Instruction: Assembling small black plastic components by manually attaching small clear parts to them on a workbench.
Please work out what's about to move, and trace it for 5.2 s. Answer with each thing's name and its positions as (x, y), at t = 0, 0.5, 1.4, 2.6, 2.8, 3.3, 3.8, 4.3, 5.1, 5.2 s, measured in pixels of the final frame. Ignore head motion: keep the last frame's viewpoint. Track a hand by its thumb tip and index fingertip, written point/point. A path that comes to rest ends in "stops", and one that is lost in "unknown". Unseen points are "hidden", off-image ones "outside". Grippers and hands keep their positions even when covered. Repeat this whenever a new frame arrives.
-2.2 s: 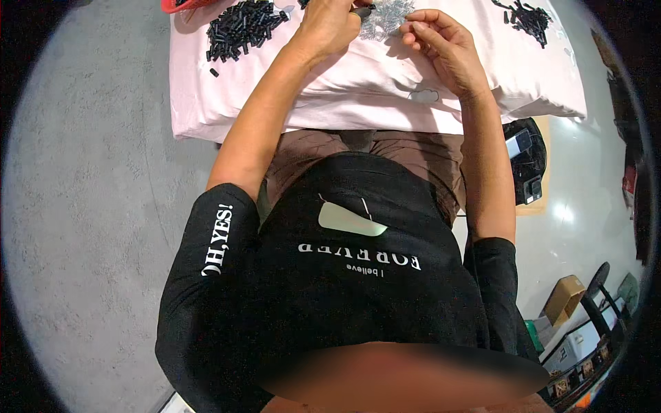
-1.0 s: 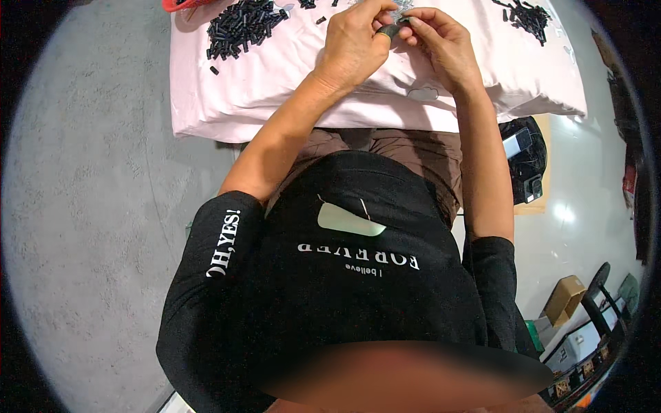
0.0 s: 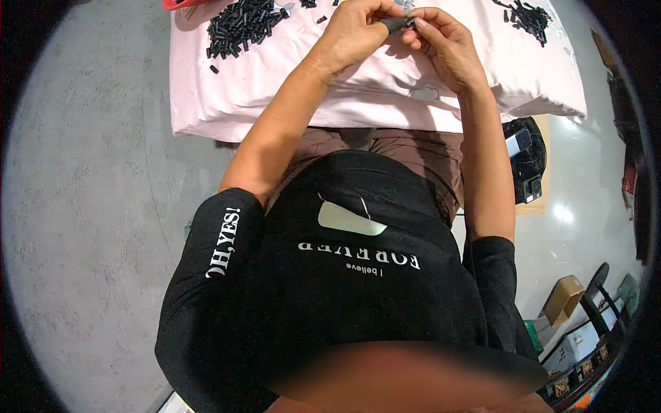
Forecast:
left hand: (399, 26)/(411, 23) (386, 23)/(394, 20) (349, 12)/(359, 7) (391, 31)/(393, 27) (395, 33)/(396, 29) (308, 15)/(315, 13) (310, 25)/(316, 22) (318, 24)/(326, 20) (388, 34)/(392, 27) (386, 33)/(391, 28)

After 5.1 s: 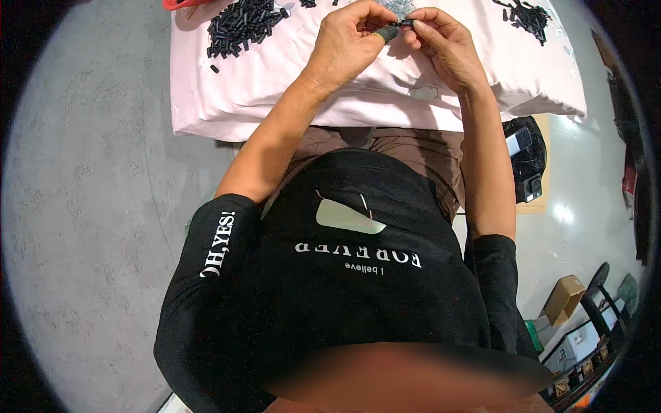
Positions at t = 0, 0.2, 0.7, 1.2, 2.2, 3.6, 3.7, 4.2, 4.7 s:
small black plastic component: (407, 23) (407, 23) (405, 26) (408, 27) (411, 30) (407, 27) (364, 11) hidden hidden
small black plastic component: (395, 24) (396, 23) (399, 27) (404, 29) (408, 32) (405, 29) (362, 13) hidden hidden
left hand: (390, 33)/(394, 26) (388, 32)/(393, 27) (394, 35)/(398, 30) (389, 36)/(397, 31) (414, 43)/(403, 29) (386, 27)/(408, 11) (349, 17)/(367, 2) (239, 10)/outside (294, 1)/outside
right hand: (419, 24)/(408, 19) (419, 24)/(408, 19) (416, 27)/(406, 22) (418, 26)/(407, 19) (418, 28)/(407, 18) (425, 28)/(414, 14) (428, 22)/(417, 9) (435, 16)/(423, 4) (436, 12)/(425, 0)

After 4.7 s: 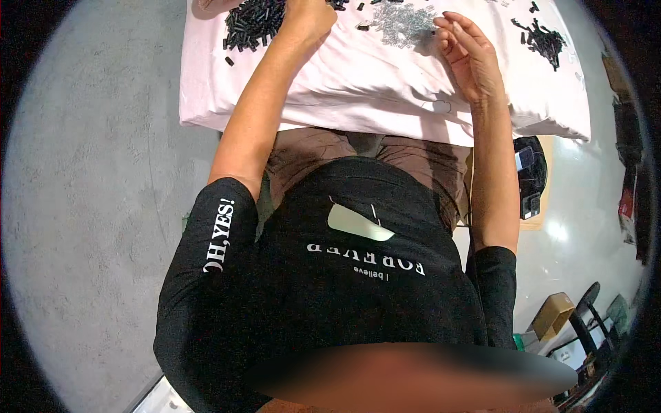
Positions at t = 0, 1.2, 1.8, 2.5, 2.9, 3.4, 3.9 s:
small black plastic component: (362, 28) (362, 28) (362, 28) (365, 28) (398, 35) (420, 35) (424, 33)
left hand: (317, 0)/outside outside (346, 8)/(358, 4) (356, 26)/(360, 24) (380, 35)/(390, 28) (383, 32)/(397, 25) (386, 43)/(394, 41)
right hand: (457, 28)/(447, 15) (457, 29)/(446, 17) (456, 26)/(450, 19) (455, 25)/(449, 18) (426, 37)/(421, 27) (427, 38)/(419, 33) (431, 35)/(425, 31)

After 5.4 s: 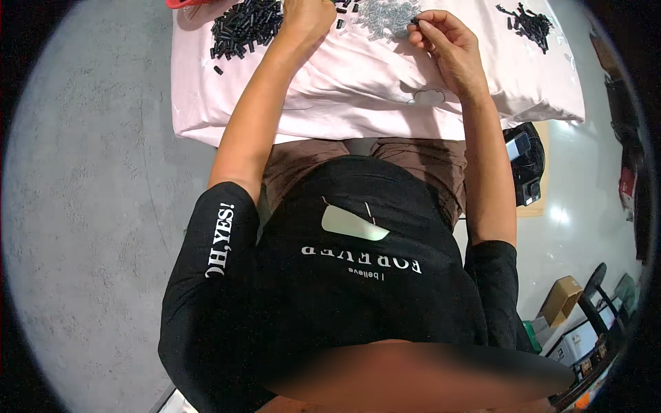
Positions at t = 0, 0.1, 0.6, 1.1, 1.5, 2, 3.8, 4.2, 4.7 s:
left hand: outside (334, 4)/outside (404, 30)/(412, 24) (412, 28)/(410, 20) (393, 19)/(399, 13) (340, 39)/(348, 32) (352, 16)/(360, 15) (350, 36)/(356, 34) (377, 32)/(391, 23)

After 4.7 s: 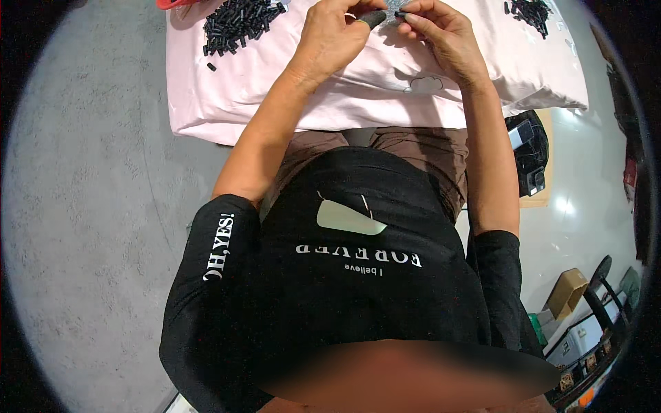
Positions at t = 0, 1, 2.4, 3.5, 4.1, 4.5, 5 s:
small black plastic component: (400, 14) (399, 19) (403, 23) outside hidden hidden hidden
left hand: (364, 19)/(379, 9) (370, 29)/(385, 22) (384, 24)/(419, 3) (324, 8)/outside outside outside outside
right hand: (406, 12)/(401, 8) (415, 21)/(413, 14) (414, 19)/outside (413, 17)/outside (418, 13)/outside stops

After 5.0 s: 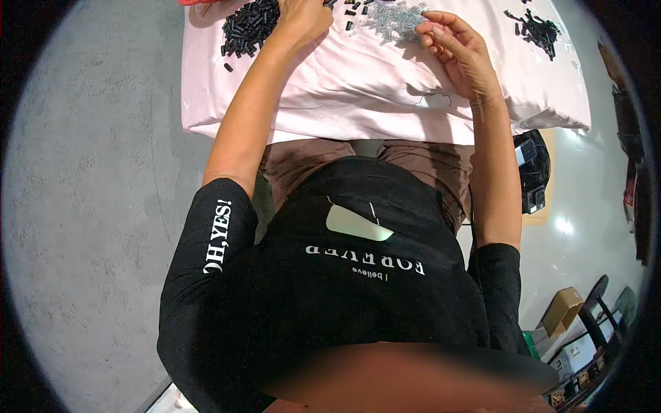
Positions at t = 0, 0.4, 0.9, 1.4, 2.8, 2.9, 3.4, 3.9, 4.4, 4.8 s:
left hand: (321, 3)/outside (341, 10)/(358, 2) (410, 34)/(413, 28) (350, 26)/(360, 22) (362, 33)/(379, 26) (364, 34)/(382, 26) (383, 35)/(399, 27) (398, 30)/(408, 27) (395, 30)/(405, 27) (395, 30)/(402, 22)
right hand: (436, 29)/(423, 15) (433, 30)/(420, 16) (430, 40)/(423, 29) (427, 29)/(426, 27) (426, 30)/(422, 22) (425, 29)/(421, 22) (420, 30)/(415, 25) (412, 31)/(409, 35) stops

